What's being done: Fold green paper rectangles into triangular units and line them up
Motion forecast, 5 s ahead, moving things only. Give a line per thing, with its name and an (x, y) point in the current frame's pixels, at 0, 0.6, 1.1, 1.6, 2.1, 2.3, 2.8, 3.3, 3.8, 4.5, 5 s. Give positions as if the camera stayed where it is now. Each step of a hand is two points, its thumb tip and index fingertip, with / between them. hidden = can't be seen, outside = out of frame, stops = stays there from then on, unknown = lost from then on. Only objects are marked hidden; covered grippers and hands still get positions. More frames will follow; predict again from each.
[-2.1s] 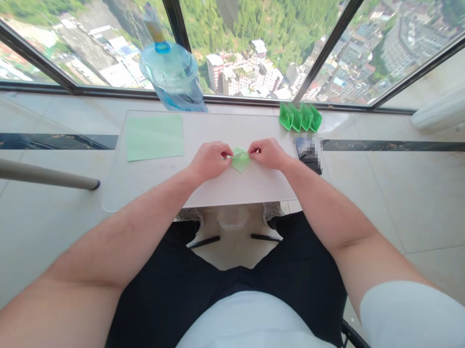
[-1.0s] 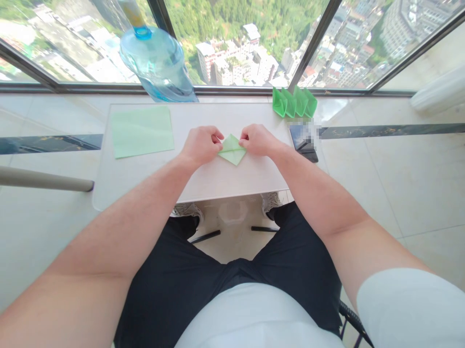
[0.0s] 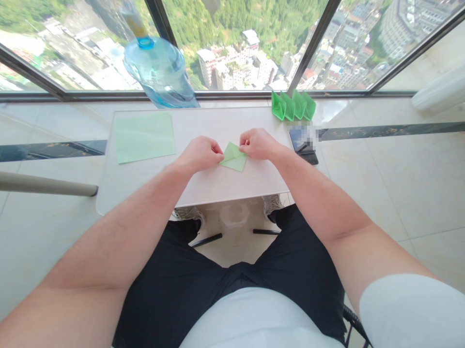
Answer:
folded light green paper: (233, 158) (235, 160) (235, 160) (237, 161) (237, 160) (237, 160) (236, 157) (238, 156) (239, 155) (251, 155) (246, 152)
left hand: (220, 159)/(222, 159) (221, 162)/(222, 163) (224, 159)/(231, 151) (226, 165)/(238, 162) (226, 169)/(236, 160) (228, 169)/(236, 160) (230, 168)/(233, 158) (235, 165)/(236, 160) (236, 165)/(237, 157) (244, 167)/(247, 156) (243, 164)/(245, 154)
right hand: (243, 148)/(241, 150) (243, 149)/(241, 151) (241, 150)/(241, 150) (243, 149)/(240, 150) (244, 149)/(245, 147) (243, 148)/(245, 148) (252, 133)/(266, 133) (306, 146)/(319, 148) (299, 154)/(313, 152) (301, 151)/(315, 151) (252, 149)/(245, 147)

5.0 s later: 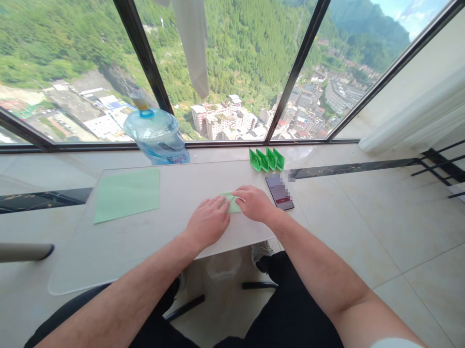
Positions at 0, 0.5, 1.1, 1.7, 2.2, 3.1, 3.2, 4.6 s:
folded light green paper: (231, 202) (223, 199) (223, 198) (222, 201) (220, 202) (220, 207) stops
left hand: (228, 214)/(231, 203) (223, 214)/(223, 200) (224, 216)/(223, 201) (206, 216)/(222, 210) (214, 211)/(216, 200) (208, 205)/(210, 206) (208, 204)/(209, 206) (216, 213)/(220, 212)
right hand: (237, 199)/(230, 197) (230, 207)/(222, 201) (224, 208)/(226, 198) (224, 210)/(224, 194) (225, 209)/(229, 201) (221, 199)/(225, 202) stops

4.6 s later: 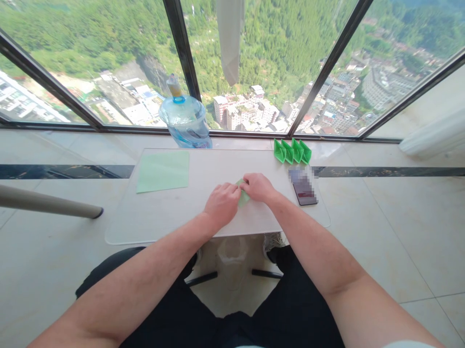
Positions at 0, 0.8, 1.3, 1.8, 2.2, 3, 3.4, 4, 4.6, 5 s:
folded light green paper: (242, 193) (240, 190) (240, 189) (240, 188) (241, 190) (240, 191) (238, 173) (237, 177) (241, 182) (239, 183)
left hand: (236, 197)/(240, 197) (250, 215)/(243, 193) (251, 216)/(243, 194) (251, 216)/(246, 194) (250, 216)/(246, 194) (230, 203)/(237, 185) (233, 179)/(229, 182) (234, 179)/(231, 182) (233, 182)/(236, 177) (233, 180)/(233, 177)
right hand: (242, 184)/(244, 188) (243, 185)/(245, 188) (243, 185)/(245, 188) (243, 185)/(244, 184) (246, 189)/(250, 181) (254, 189)/(245, 185) (246, 177)/(248, 183) (240, 179)/(241, 186) (241, 182)/(244, 186) (240, 181)/(237, 181)

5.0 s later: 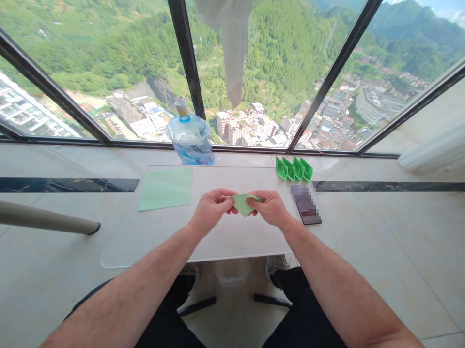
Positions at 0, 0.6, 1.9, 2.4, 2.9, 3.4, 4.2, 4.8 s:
right hand: (245, 200)/(242, 200) (253, 206)/(246, 201) (255, 197)/(249, 191) (249, 197)/(247, 190) (247, 199)/(245, 200) (246, 201)/(244, 201) (242, 203)/(243, 206) (244, 203)/(245, 206)

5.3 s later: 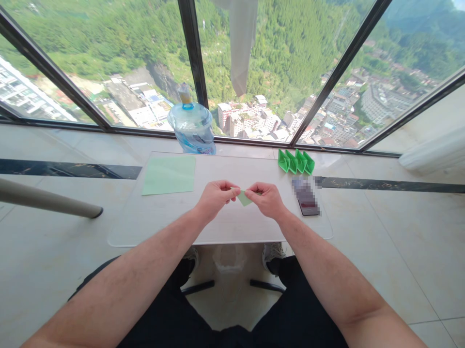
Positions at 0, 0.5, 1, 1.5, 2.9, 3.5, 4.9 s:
folded light green paper: (244, 197) (242, 199) (241, 194) (243, 193) (245, 187) stops
left hand: (242, 190)/(238, 191) (242, 192)/(237, 194) (239, 190)/(236, 194) (240, 190)/(236, 194) (246, 195)/(246, 183) (242, 194)/(247, 186) (239, 189)/(238, 188)
right hand: (246, 192)/(247, 196) (243, 194)/(245, 197) (246, 189)/(249, 194) (248, 184)/(251, 189) (248, 191)/(246, 183) (248, 188)/(242, 189) (248, 186)/(246, 184)

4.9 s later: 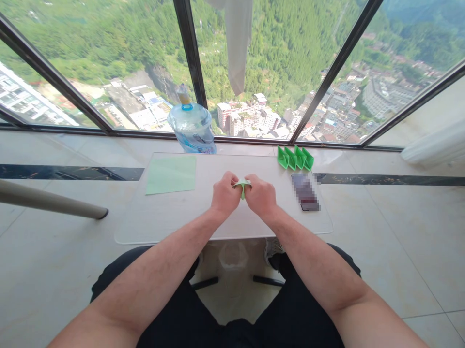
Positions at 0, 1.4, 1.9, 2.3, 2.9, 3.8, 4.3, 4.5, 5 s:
folded light green paper: (243, 186) (247, 181) (246, 181) (245, 179) (235, 174) (239, 182) (239, 181) (237, 181) (244, 183)
left hand: (239, 186)/(238, 185) (244, 187)/(247, 174) (243, 187)/(245, 170) (244, 184)/(242, 167) (240, 174)/(236, 171) (250, 183)/(245, 178) (243, 180)/(241, 179) (240, 181)/(239, 177) (244, 192)/(248, 175)
right hand: (248, 183)/(245, 181) (245, 181)/(247, 180) (247, 179)/(248, 178) (247, 179)/(248, 176) (246, 177)/(246, 168) (250, 176)/(252, 180) (248, 175)/(249, 176) (240, 180)/(242, 179) (244, 181)/(248, 180)

